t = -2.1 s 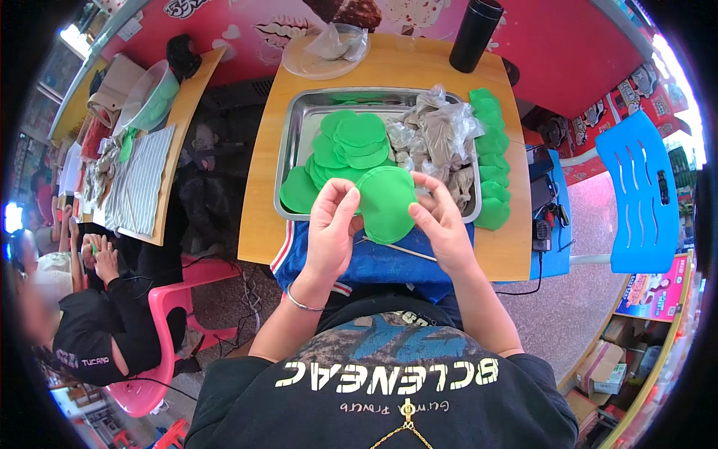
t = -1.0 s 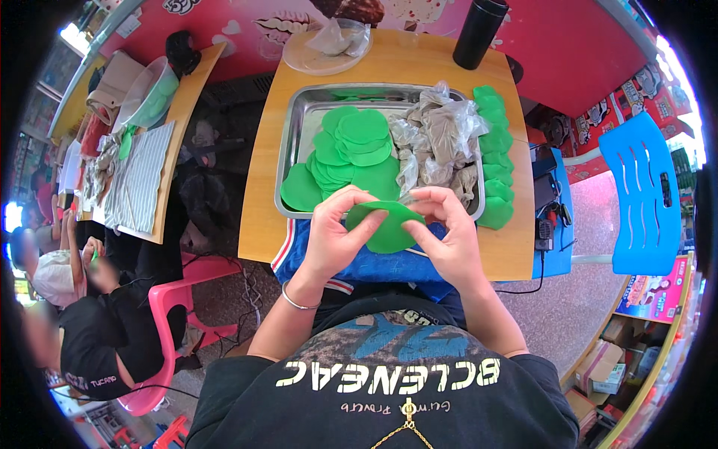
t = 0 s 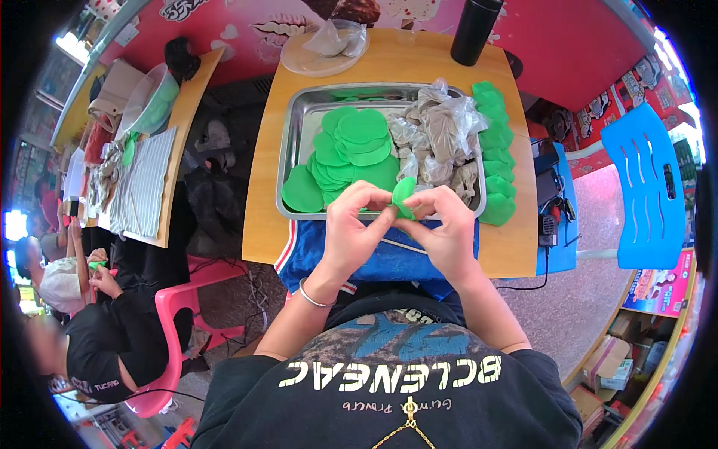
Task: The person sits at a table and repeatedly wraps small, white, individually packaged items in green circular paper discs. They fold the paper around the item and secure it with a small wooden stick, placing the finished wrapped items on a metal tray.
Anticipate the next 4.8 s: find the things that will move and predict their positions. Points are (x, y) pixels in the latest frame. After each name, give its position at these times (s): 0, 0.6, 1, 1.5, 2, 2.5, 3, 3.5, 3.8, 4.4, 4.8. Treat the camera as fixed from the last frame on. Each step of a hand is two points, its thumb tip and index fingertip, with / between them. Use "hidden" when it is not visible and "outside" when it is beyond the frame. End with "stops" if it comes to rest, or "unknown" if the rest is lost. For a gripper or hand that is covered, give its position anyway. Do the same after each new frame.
green round wrapper: (403, 196) (405, 192) (399, 182) (395, 172) (402, 180) (398, 185) (405, 197) (398, 208) (392, 193) (390, 196) (403, 207)
left hand: (391, 209)/(390, 201) (412, 215)/(412, 209) (394, 194)/(384, 194) (383, 185)/(385, 174) (407, 199)/(403, 196) (395, 189)/(393, 190) (394, 199)/(400, 196) (375, 204)/(390, 205) (393, 203)/(396, 198) (392, 195)/(388, 186) (391, 212)/(400, 210)
right hand: (401, 221)/(412, 204) (422, 195)/(429, 182) (409, 198)/(415, 186) (400, 197)/(407, 185) (416, 180)/(419, 165) (415, 182)/(413, 180) (415, 185)/(416, 178) (404, 193)/(406, 183) (406, 199)/(413, 191) (399, 207)/(405, 205) (415, 184)/(415, 188)

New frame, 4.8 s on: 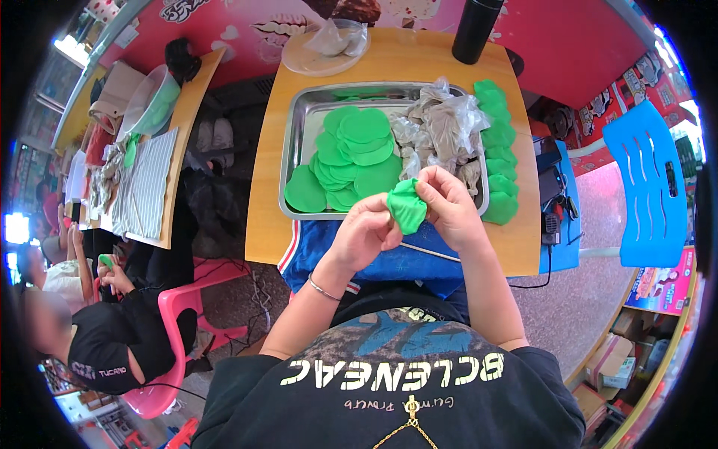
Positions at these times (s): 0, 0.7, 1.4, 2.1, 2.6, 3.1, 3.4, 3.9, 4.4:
green round wrapper: (406, 207) (407, 240) (390, 217) (399, 221) (392, 218) (398, 215) (397, 217) (401, 225) (398, 230)
left hand: (394, 212)/(403, 210) (402, 243)/(409, 235) (369, 187)/(374, 193) (373, 191)/(374, 194) (368, 194)/(369, 193) (379, 209)/(385, 201) (391, 211)/(390, 202) (393, 212)/(398, 211) (396, 223)/(394, 217)
right hand: (418, 184)/(418, 188) (410, 217)/(401, 207) (421, 202)/(430, 207) (425, 198)/(430, 197) (410, 230)/(421, 217) (407, 233)/(406, 215) (402, 233)/(401, 223) (403, 243)/(402, 235) (398, 243)/(386, 229)

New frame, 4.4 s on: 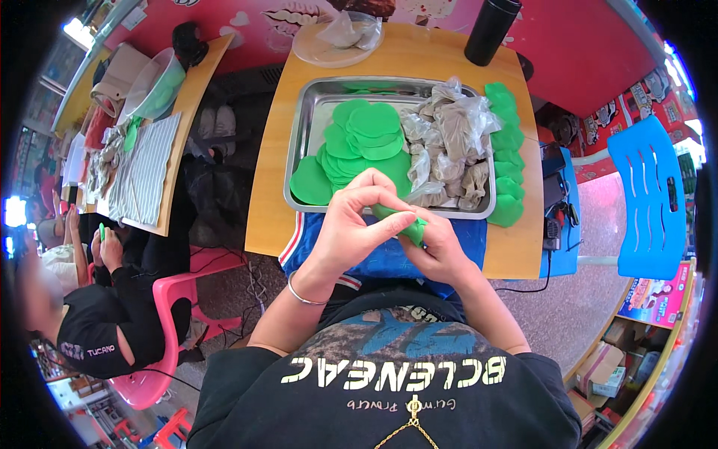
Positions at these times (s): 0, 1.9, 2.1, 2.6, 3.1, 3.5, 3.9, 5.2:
green round wrapper: (408, 227) (406, 211) (406, 209) (405, 207) (406, 214) (413, 210) (406, 207) (396, 254)
left hand: (407, 220)/(405, 214) (408, 188)/(397, 198) (406, 180)/(401, 193) (396, 189)/(392, 196) (399, 205)/(397, 200) (398, 199)/(401, 196) (387, 196)/(390, 192) (422, 201)/(420, 196)
right hand: (406, 240)/(396, 225) (407, 238)/(409, 248) (402, 240)/(399, 243) (411, 232)/(409, 228) (400, 244)/(400, 225) (413, 217)/(428, 213) (439, 184)/(455, 173) (454, 178)/(453, 177)

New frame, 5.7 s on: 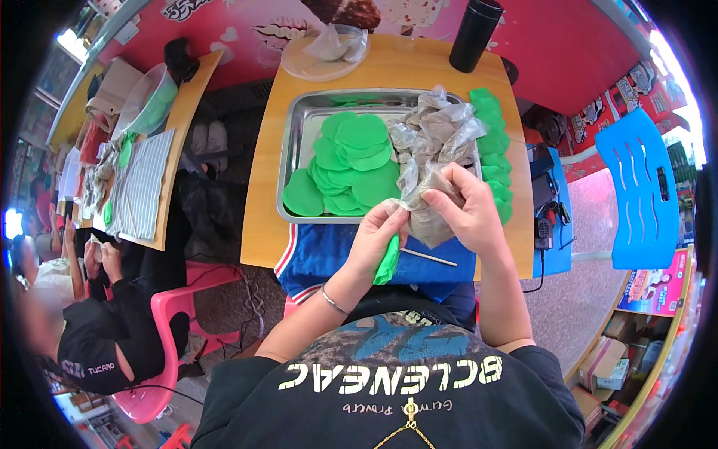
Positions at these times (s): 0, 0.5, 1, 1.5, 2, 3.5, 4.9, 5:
green round wrapper: (387, 260) (392, 270) (383, 234) (394, 219) (425, 238) (401, 225) (406, 228) (403, 233)
beige packet in clear plastic: (431, 207) (426, 212) (432, 204) (439, 192) (441, 210) (437, 206) (439, 222) (439, 225)
left hand: (400, 207)/(409, 208) (411, 214)/(421, 213) (365, 187)/(396, 189) (389, 209)/(388, 204) (418, 230)/(419, 225) (407, 217)/(408, 214) (413, 222)/(415, 221) (407, 216)/(409, 215)
right hand: (431, 188)/(435, 185) (434, 189)/(446, 195) (433, 213)/(429, 194) (443, 203)/(450, 169) (435, 209)/(441, 207) (427, 224)/(427, 204) (431, 230)/(430, 213) (433, 231)/(431, 213)

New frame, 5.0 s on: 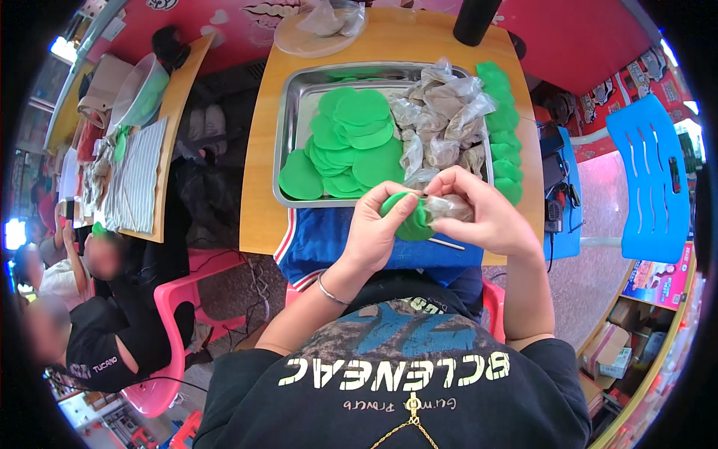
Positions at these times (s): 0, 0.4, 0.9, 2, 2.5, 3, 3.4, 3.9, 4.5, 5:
green round wrapper: (407, 218) (409, 218) (406, 219) (398, 211) (401, 215) (395, 215) (396, 243) (384, 238) (389, 247) (386, 244)
beige packet in clear plastic: (447, 209) (439, 194) (435, 211) (425, 204) (432, 207) (418, 212) (410, 240) (407, 241) stops
beige packet in clear plastic: hidden hidden hidden hidden hidden hidden hidden (446, 154) (445, 151) (428, 168)
left hand: (412, 199)/(414, 198) (405, 197)/(404, 201) (414, 205)/(411, 207) (392, 182)/(395, 184) (405, 210)/(405, 193) (416, 227)/(404, 200) (393, 228)/(397, 229) (391, 229)/(390, 230) (393, 226)/(393, 231) (394, 223)/(399, 218)
right hand: (440, 216)/(438, 196) (434, 207)/(433, 194) (431, 218)/(428, 207) (425, 224)/(427, 183) (426, 209)/(437, 201) (421, 222)/(416, 207) (413, 246)/(408, 234) (402, 250)/(403, 235) (455, 152)/(451, 146) (453, 167)/(444, 155)

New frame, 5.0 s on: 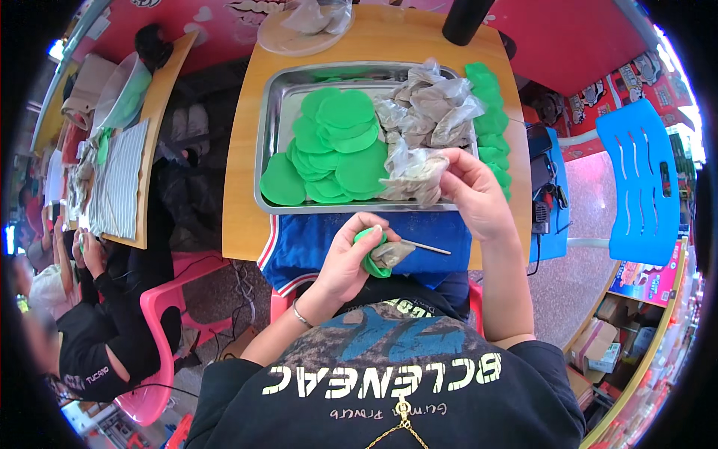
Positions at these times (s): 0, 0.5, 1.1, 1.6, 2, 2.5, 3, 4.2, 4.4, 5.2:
green round wrapper: (371, 251) (353, 237) (356, 240) (364, 225) (368, 224) (367, 207) (370, 222) (374, 235) (369, 233) (363, 221)
beige packet in clear plastic: (390, 254) (378, 249) (378, 251) (380, 217) (384, 230) (389, 214) (386, 210) (397, 237) (390, 239) (375, 218)
beige packet in clear plastic: (415, 174) (386, 206) (388, 204) (427, 165) (431, 159) stops
left hand: (379, 230)/(385, 225) (378, 220)/(381, 212) (376, 219)/(380, 212) (349, 201)/(358, 204) (374, 218)/(372, 221) (374, 214)/(369, 186) (377, 218)/(374, 206) (386, 226)/(381, 227) (383, 218)/(379, 216) (345, 210)/(369, 209)
right hand: (441, 173)/(432, 161) (411, 208)/(404, 190) (411, 195)/(411, 182) (427, 183)/(438, 152) (390, 236)/(392, 223) (392, 226)/(389, 193) (402, 223)/(403, 210) (388, 239)/(391, 223) (386, 248)/(387, 237) (382, 245)/(383, 215)

